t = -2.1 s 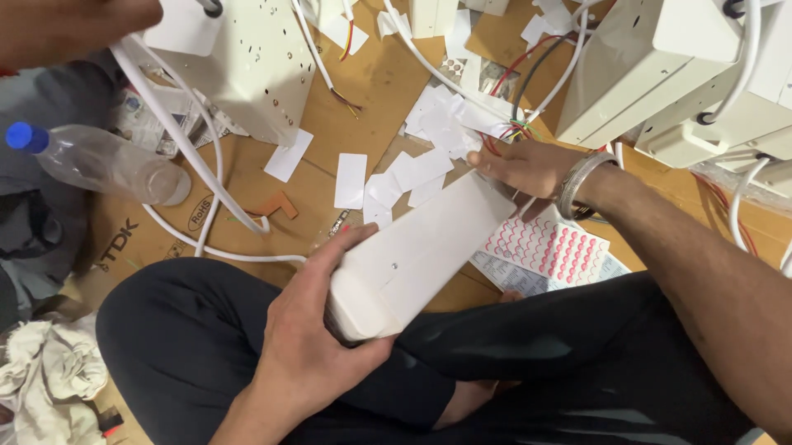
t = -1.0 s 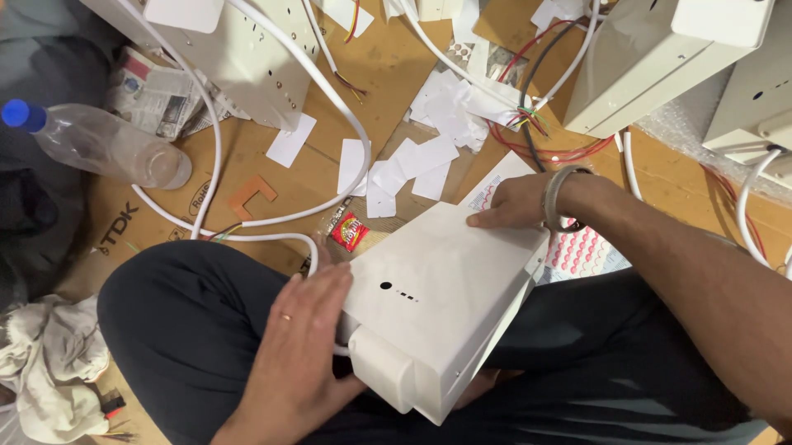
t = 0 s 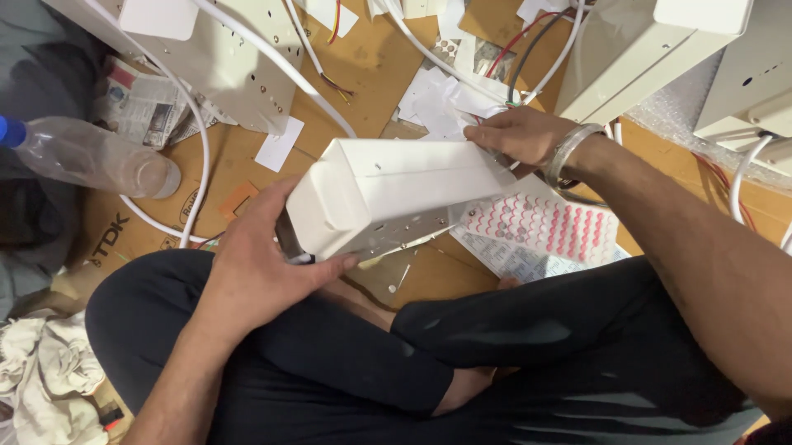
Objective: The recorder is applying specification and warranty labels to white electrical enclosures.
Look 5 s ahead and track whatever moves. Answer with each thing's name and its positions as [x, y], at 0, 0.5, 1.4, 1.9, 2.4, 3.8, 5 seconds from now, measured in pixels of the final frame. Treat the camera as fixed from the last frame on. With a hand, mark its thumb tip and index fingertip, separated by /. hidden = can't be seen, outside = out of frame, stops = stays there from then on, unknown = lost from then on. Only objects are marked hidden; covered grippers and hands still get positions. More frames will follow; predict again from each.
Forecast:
white electrical enclosure: [402, 198] [397, 205] [404, 242] [434, 223] [425, 263] [432, 284] [418, 291]
red round sticker sheet: [538, 225] [538, 225] [538, 225] [538, 225] [538, 225] [525, 188] [653, 214]
silver specification label sheet: [532, 260] [532, 260] [532, 260] [532, 260] [532, 260] [532, 260] [525, 156]
left hand: [351, 267]/[314, 181] [359, 268]/[310, 174] [286, 159]/[312, 163] [358, 161]/[357, 162] [368, 196]/[372, 167] [443, 164]/[436, 161] [493, 109]/[488, 103]
right hand: [465, 132]/[475, 143] [450, 130]/[469, 154] [435, 276]/[491, 193] [433, 287]/[516, 226] [423, 354]/[488, 255] [515, 207]/[510, 151] [587, 160]/[593, 150]

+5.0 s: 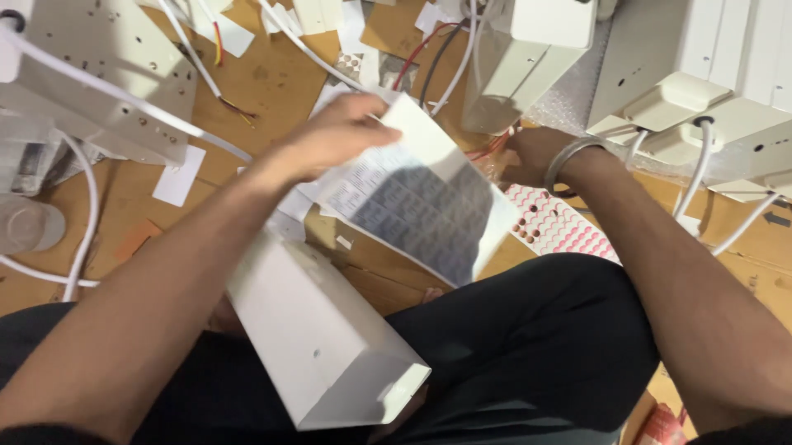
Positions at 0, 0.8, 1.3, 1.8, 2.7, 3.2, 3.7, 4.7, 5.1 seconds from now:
silver specification label sheet: [415, 192] [350, 185] [351, 177] [357, 184] [352, 175] [356, 178] [363, 176] [375, 172] [386, 170]
small silver specification label: hidden hidden hidden [330, 179] [335, 154] [341, 156] [348, 162] [361, 119] [358, 169]
left hand: [396, 136]/[393, 129] [316, 148]/[325, 139] [324, 153]/[333, 145] [320, 149]/[321, 141] [328, 156]/[334, 140] [330, 163]/[318, 116] [330, 166]/[316, 118] [306, 166]/[290, 140] [345, 172]/[344, 163]
right hand: [498, 176]/[505, 164] [337, 169]/[350, 138] [338, 164]/[349, 151] [337, 173]/[338, 141] [340, 157]/[332, 124] [344, 162]/[339, 135] [344, 173]/[343, 146] [366, 142]/[373, 132] [361, 175]/[361, 138]

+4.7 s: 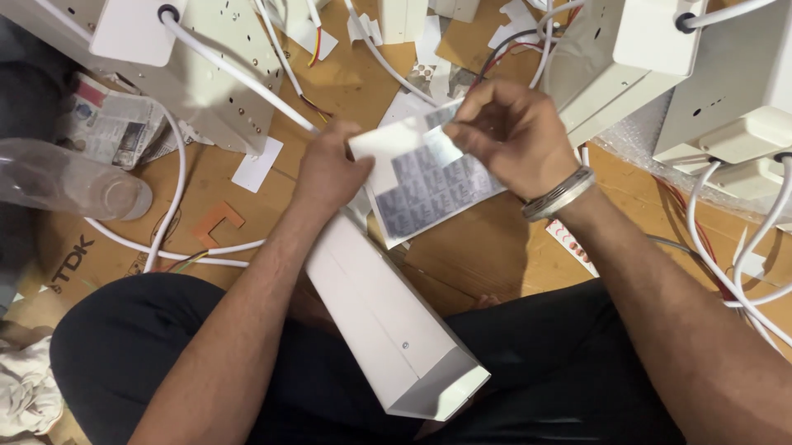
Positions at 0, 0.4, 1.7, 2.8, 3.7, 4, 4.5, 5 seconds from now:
white electrical enclosure: [391, 319] [391, 319] [381, 296] [395, 297] stops
small silver specification label: [445, 117] [430, 165] [442, 260] [473, 250] [415, 287] [505, 308] [472, 276] [445, 252]
left hand: [371, 160]/[359, 135] [418, 167]/[416, 159] [283, 196]/[362, 215] [358, 336]/[382, 291] [367, 274]/[372, 263] [334, 269]/[319, 208] [40, 279]/[32, 262] [164, 356]/[161, 340]
right hand: [447, 140]/[456, 130] [433, 172]/[436, 136] [455, 276]/[451, 259] [405, 353]/[478, 286] [471, 320]/[499, 289] [530, 338]/[546, 328] unknown

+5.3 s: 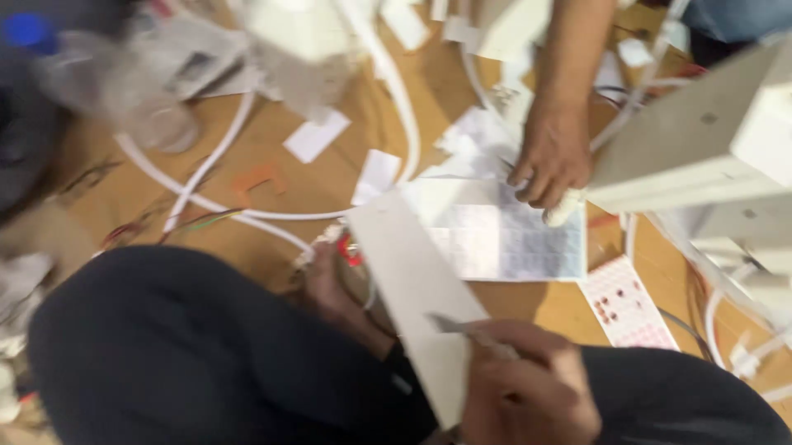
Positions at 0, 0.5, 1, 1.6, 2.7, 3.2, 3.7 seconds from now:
silver specification label sheet: [497, 230] [497, 230] [524, 269] [589, 292] [612, 306] stops
small silver specification label: [470, 331] [462, 428] outside outside [557, 322] [519, 293] [535, 331]
left hand: [278, 247]/[277, 223] [457, 262]/[458, 217] [536, 234]/[534, 209] [663, 262]/[666, 257] [555, 340]/[540, 319] [510, 300]/[507, 280] [532, 377]/[520, 336]
right hand: [487, 335]/[495, 364] outside outside outside [561, 355]/[584, 332] [561, 344]/[587, 303] [557, 353]/[550, 323]

